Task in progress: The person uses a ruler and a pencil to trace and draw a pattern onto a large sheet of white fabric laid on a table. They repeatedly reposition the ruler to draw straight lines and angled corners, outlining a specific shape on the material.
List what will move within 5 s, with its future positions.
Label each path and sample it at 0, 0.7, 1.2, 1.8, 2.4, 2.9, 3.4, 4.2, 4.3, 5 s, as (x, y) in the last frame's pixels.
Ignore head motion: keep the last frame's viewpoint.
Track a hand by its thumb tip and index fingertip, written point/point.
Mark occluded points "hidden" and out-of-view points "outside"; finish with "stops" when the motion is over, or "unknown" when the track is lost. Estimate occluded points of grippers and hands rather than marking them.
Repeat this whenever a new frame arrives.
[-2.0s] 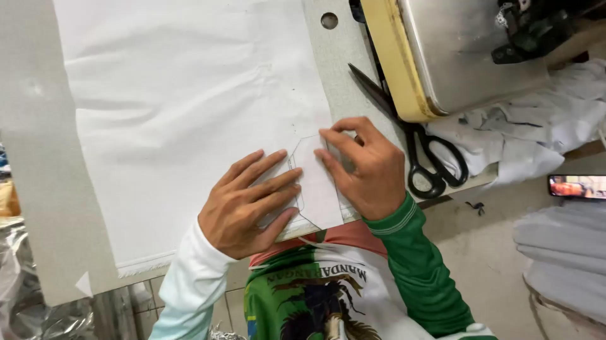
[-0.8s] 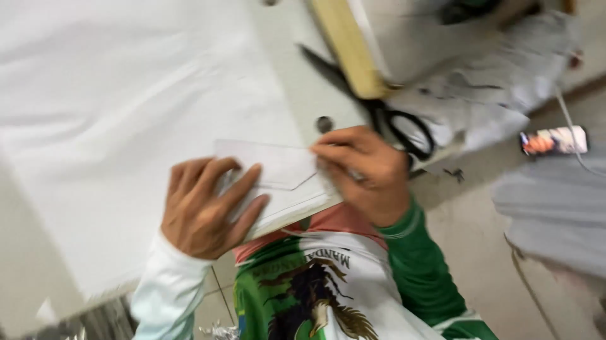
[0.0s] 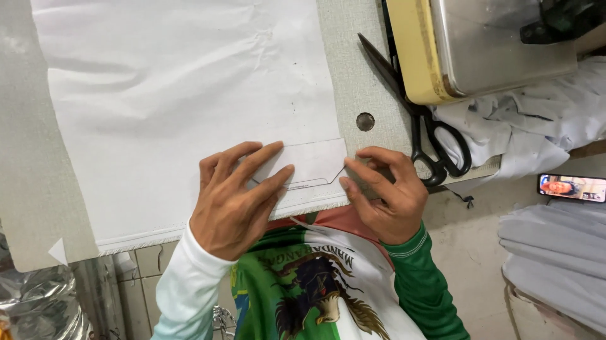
left hand: (284, 183)/(290, 172) (260, 195)/(287, 176) (263, 187)/(271, 179) (256, 185)/(269, 175) (279, 187)/(271, 176) (280, 186)/(273, 174) (275, 184)/(272, 174) (265, 182)/(269, 174) (265, 182)/(269, 174) (281, 183)/(301, 171)
right hand: (344, 175)/(349, 161) (336, 180)/(337, 167) (331, 178)/(335, 167) (330, 174)/(335, 167) (330, 173)/(334, 165) (331, 172)/(336, 163) (331, 172)/(335, 163) stops

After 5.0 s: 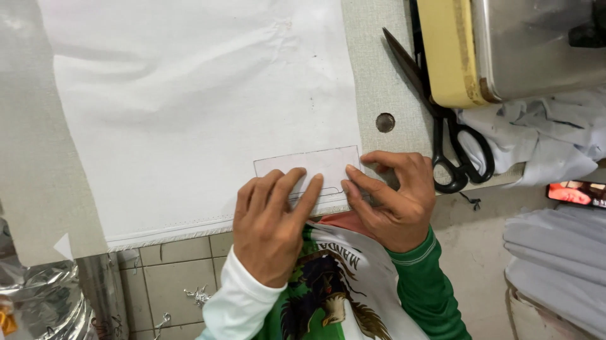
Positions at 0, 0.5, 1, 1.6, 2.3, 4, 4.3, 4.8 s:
yellow pencil: hidden hidden hidden outside outside hidden (449, 279) (422, 228)
left hand: (294, 186)/(316, 175) (343, 218)/(331, 180) (353, 223)/(338, 175) (347, 212)/(344, 175) (346, 214)/(342, 174) (329, 203)/(345, 173) (328, 203)/(343, 176) (335, 207)/(346, 173)
right hand: (346, 175)/(347, 169) (345, 177)/(348, 171) (347, 178)/(349, 168) (355, 182)/(359, 168) (437, 243)/(424, 235) (562, 289)/(571, 292) (473, 255)/(471, 250) (367, 200)/(361, 184)

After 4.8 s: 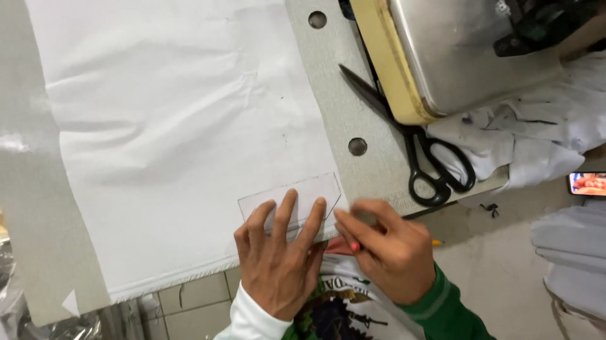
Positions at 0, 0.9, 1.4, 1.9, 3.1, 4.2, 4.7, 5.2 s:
yellow pencil: (393, 245) (345, 237) (346, 236) (372, 233) (449, 248) (390, 260) (353, 196) (288, 179)
left hand: (319, 232)/(322, 197) (259, 222)/(263, 198) (263, 221)/(273, 212) (283, 229)/(298, 211) (293, 230)/(319, 209) (291, 235)/(317, 210) (300, 241)/(318, 211) (311, 237)/(317, 210)
right hand: (347, 221)/(338, 207) (339, 211)/(327, 205) (332, 211)/(326, 202) (331, 212)/(325, 202) (492, 280)/(463, 253) (435, 279)/(417, 263) (355, 188)/(354, 186) (288, 176)/(288, 173)

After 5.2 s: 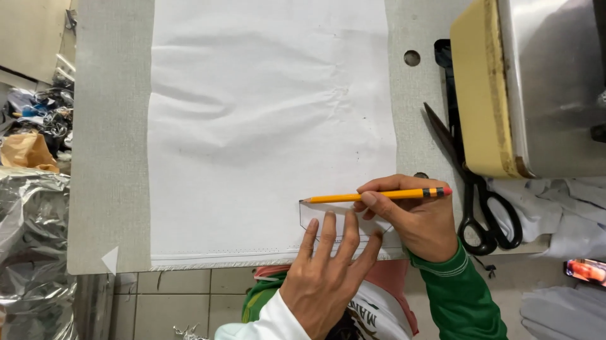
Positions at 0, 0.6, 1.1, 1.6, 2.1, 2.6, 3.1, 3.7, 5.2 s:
white paper pattern template: (347, 219) (347, 218) (346, 219) (346, 219) (343, 217) (350, 217) (357, 220) (365, 216) (368, 216)
yellow pencil: (376, 196) (376, 199) (435, 211) (487, 222) (416, 217) (397, 209) (407, 211) (474, 243) (419, 272)
left hand: (365, 256)/(377, 231) (365, 252)/(376, 229) (359, 253)/(376, 231) (348, 249)/(377, 231) (352, 285)/(380, 233) (349, 222)/(352, 224) (349, 227)/(365, 232) (348, 229)/(363, 227) (357, 227)/(369, 231)
right hand: (364, 193)/(359, 190) (359, 195)/(359, 196) (408, 202)/(407, 203) (461, 204)/(458, 209) (411, 227)/(396, 223) (394, 218)/(382, 215) (401, 225)/(390, 215) (476, 236)/(445, 237) (414, 264)/(395, 257)

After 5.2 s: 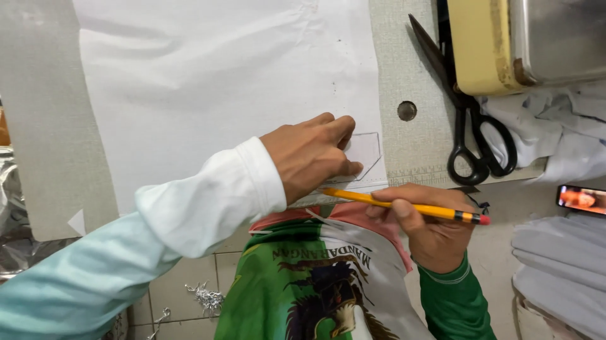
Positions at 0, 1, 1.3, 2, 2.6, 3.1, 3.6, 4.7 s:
white paper pattern template: (350, 156) (353, 153) (348, 153) (373, 136) (312, 166) (309, 159) stops
yellow pencil: (403, 205) (470, 208) (442, 158) (340, 148) (275, 167) (210, 231) (242, 223) (260, 254)
left hand: (339, 168)/(352, 171) (341, 168)/(360, 170) (328, 165)/(362, 164) (315, 165)/(357, 122) (311, 194)/(283, 157) (224, 200)/(225, 187) (256, 192)/(255, 186) (260, 215)/(262, 217)
right hand: (397, 197)/(379, 194) (461, 198)/(449, 189) (428, 163)/(421, 153) (353, 165)/(337, 164) (330, 173)/(313, 168) (347, 169)/(278, 158) (340, 163)/(278, 154) (345, 165)/(278, 154)

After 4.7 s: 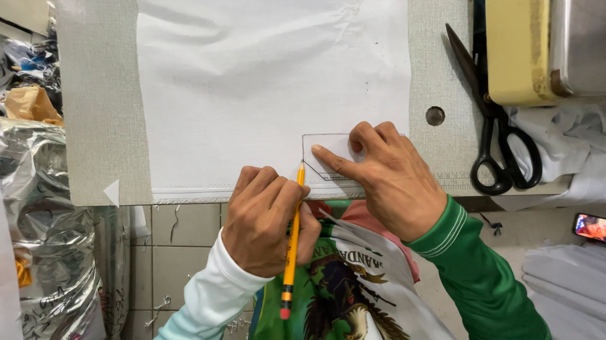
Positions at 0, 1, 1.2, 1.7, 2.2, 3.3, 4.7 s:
white paper pattern template: (343, 154) (341, 153) (342, 152) (400, 141) (347, 102) (366, 100) (354, 107)
yellow pencil: (294, 240) (342, 272) (259, 228) (270, 152) (266, 153) (454, 159) (447, 152)
left hand: (295, 202)/(299, 205) (336, 232)/(340, 227) (270, 191)/(280, 176) (295, 148)/(284, 116) (294, 151)/(281, 110) (338, 119)/(347, 99) (314, 116)/(326, 96)
right hand: (376, 166)/(314, 149) (346, 209)/(317, 149) (371, 162)/(315, 148) (395, 148)/(402, 113) (340, 78)/(389, 79) (416, 122)/(409, 113) (401, 115)/(406, 106)

